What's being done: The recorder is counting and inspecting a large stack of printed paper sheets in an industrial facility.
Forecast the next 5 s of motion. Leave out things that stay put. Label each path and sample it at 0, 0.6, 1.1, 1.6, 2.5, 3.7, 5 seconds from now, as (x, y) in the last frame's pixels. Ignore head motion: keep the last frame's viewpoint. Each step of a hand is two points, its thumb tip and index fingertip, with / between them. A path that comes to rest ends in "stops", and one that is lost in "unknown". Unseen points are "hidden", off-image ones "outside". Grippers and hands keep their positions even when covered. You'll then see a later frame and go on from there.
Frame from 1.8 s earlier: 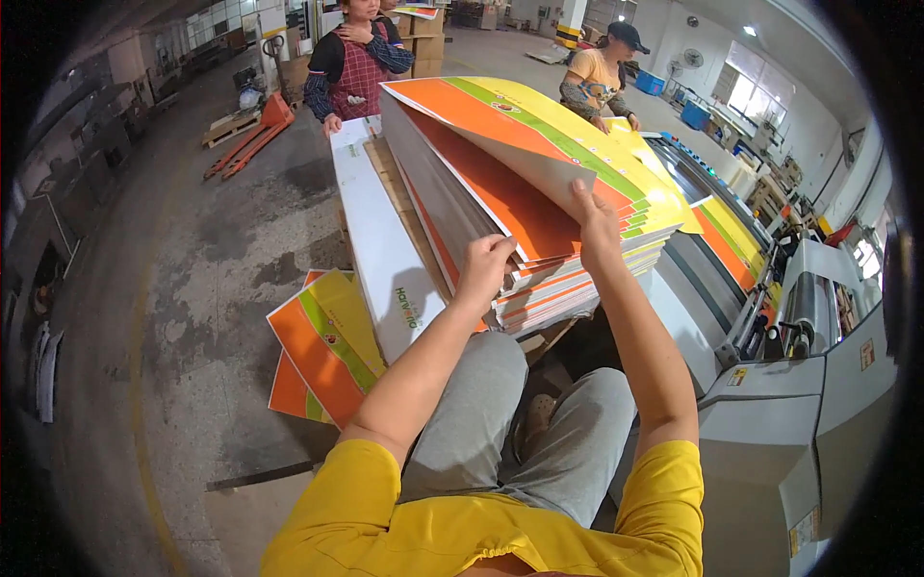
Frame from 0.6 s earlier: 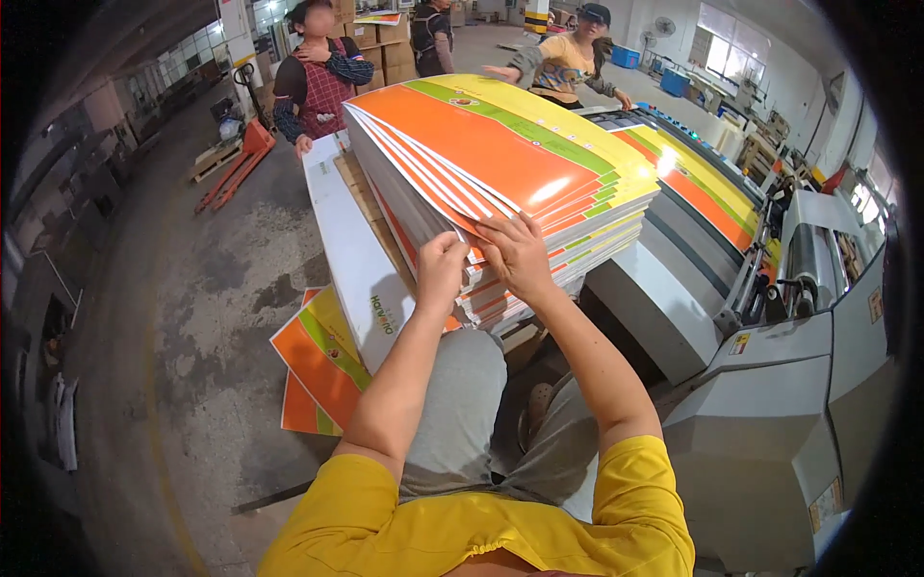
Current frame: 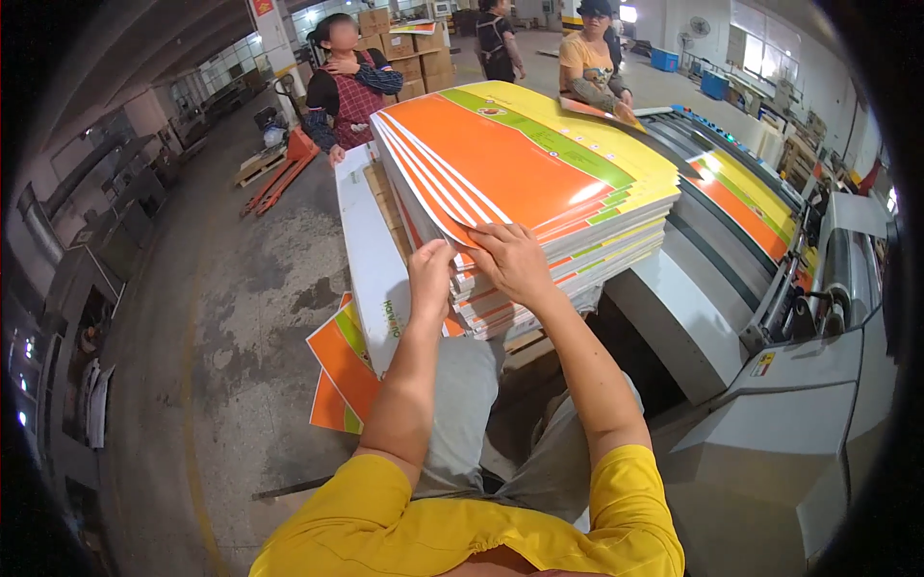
bunch of orange, green and yellow printed sheets: (523, 163) (497, 152) (502, 156) (496, 154) (482, 151) (482, 153) (475, 156)
left hand: (448, 252)/(454, 255) (464, 251)/(473, 263) (466, 257)/(473, 266) (469, 257)/(476, 265) (482, 255)/(485, 262) (486, 254)/(489, 245) (469, 244)/(468, 230)
right hand: (476, 251)/(477, 233) (493, 216)/(493, 207) (488, 252)/(490, 237) (490, 250)/(490, 232) (500, 227)/(497, 219) (507, 240)/(502, 228) (491, 233)/(501, 232)

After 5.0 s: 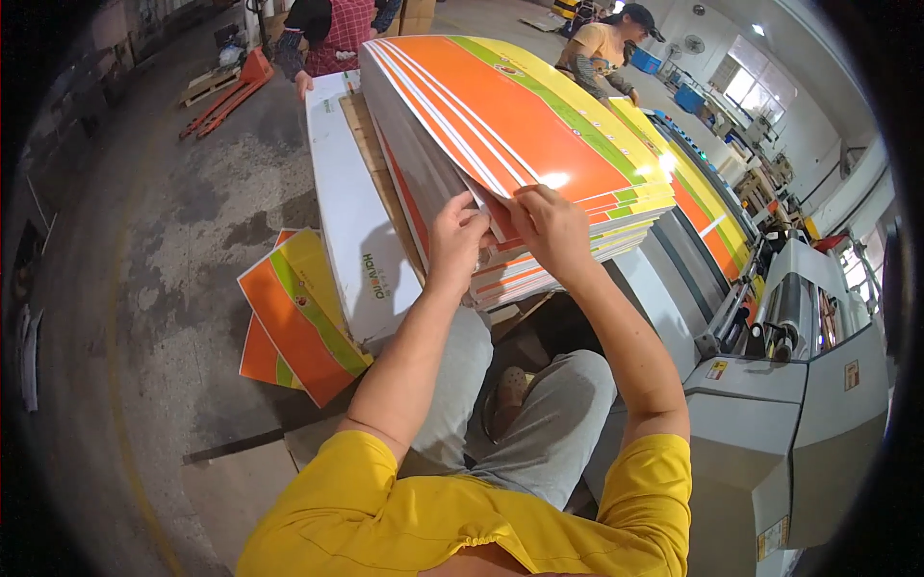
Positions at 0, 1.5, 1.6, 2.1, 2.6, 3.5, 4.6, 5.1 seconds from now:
bunch of orange, green and yellow printed sheets: (517, 123) (545, 112) (544, 122) (538, 125) (535, 121) (528, 125) (527, 128) (520, 126)
left hand: (485, 212)/(480, 194) (491, 254)/(494, 233) (493, 255)/(497, 233) (492, 248)/(487, 239) (500, 236)/(491, 233) (471, 193)/(444, 175) (468, 202)/(461, 187) (482, 207)/(461, 185)
right hand: (516, 207)/(523, 207) (570, 135)/(556, 143) (535, 170)/(533, 171) (537, 190)/(529, 186) (541, 186)/(535, 180) (519, 214)/(518, 199) (498, 223)/(508, 214) (513, 209)/(514, 192)

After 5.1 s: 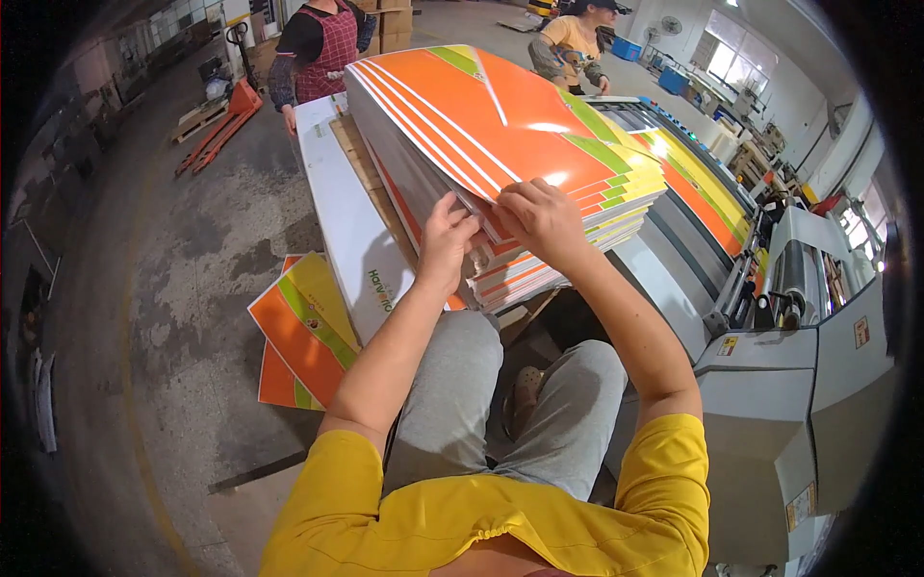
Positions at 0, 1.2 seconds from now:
bunch of orange, green and yellow printed sheets: (502, 130) (533, 127)
left hand: (476, 212)/(454, 193) (480, 207)/(484, 201)

